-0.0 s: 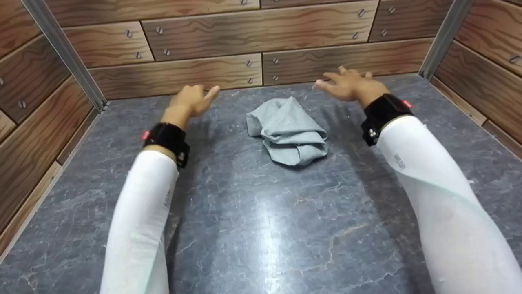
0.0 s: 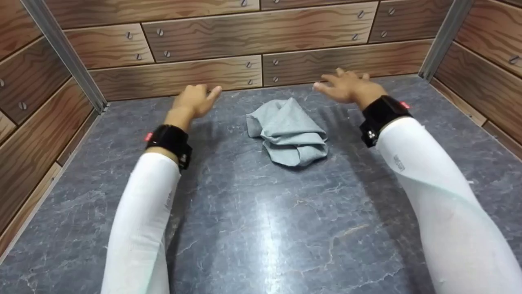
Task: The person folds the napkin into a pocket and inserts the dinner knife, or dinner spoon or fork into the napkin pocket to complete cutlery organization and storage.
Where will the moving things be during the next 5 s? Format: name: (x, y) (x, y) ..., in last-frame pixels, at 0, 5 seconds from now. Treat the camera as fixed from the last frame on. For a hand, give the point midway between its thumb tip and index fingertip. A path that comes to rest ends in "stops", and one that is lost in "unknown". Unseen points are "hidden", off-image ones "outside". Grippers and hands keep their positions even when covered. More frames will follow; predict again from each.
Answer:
light blue-grey cloth napkin: (288, 132) (272, 121)
left hand: (225, 99) (260, 143)
right hand: (323, 86) (322, 140)

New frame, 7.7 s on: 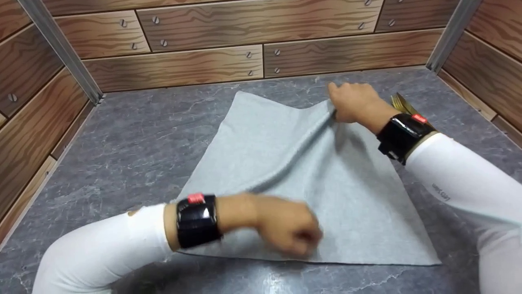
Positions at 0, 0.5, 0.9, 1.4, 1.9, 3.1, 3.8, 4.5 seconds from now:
light blue-grey cloth napkin: (298, 176) (293, 175) (290, 188) (286, 185) (285, 186) (281, 171) (285, 174) (283, 176)
right hand: (343, 107) (345, 138) unknown

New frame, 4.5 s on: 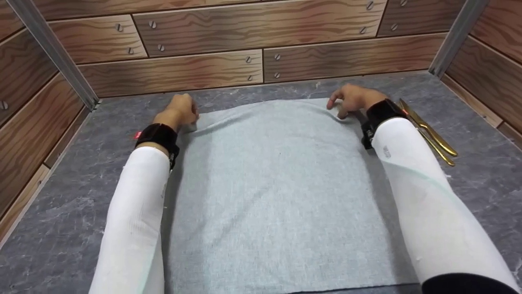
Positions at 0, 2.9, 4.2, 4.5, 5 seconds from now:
light blue-grey cloth napkin: (284, 184) (280, 165) (280, 159) stops
left hand: (208, 122) (195, 204) (229, 197) (284, 205) (292, 202)
right hand: (341, 118) (399, 187) (396, 184) (371, 199) (359, 200)

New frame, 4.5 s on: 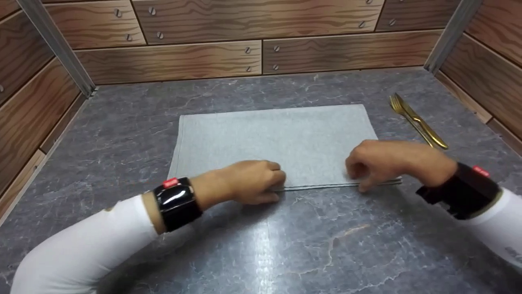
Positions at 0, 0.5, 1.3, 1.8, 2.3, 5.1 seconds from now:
left hand: (281, 193) (288, 191) (208, 195) (182, 196) (244, 160) (417, 197)
right hand: (365, 188) (353, 189) (375, 188) (394, 186) (328, 160) unknown

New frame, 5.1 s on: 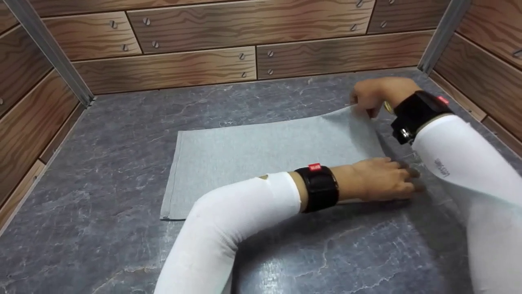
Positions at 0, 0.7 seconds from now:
light blue-grey cloth napkin: (281, 155) (319, 148)

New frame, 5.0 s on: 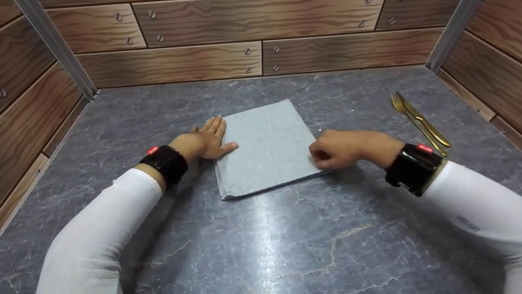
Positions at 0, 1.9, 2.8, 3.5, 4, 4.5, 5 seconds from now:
light blue-grey cloth napkin: (267, 148) (292, 153) (290, 149) (289, 149) (290, 148) (291, 151) (282, 153)
left hand: (239, 137) (257, 201) (254, 195) (248, 194) (248, 201) (258, 205) (260, 205)

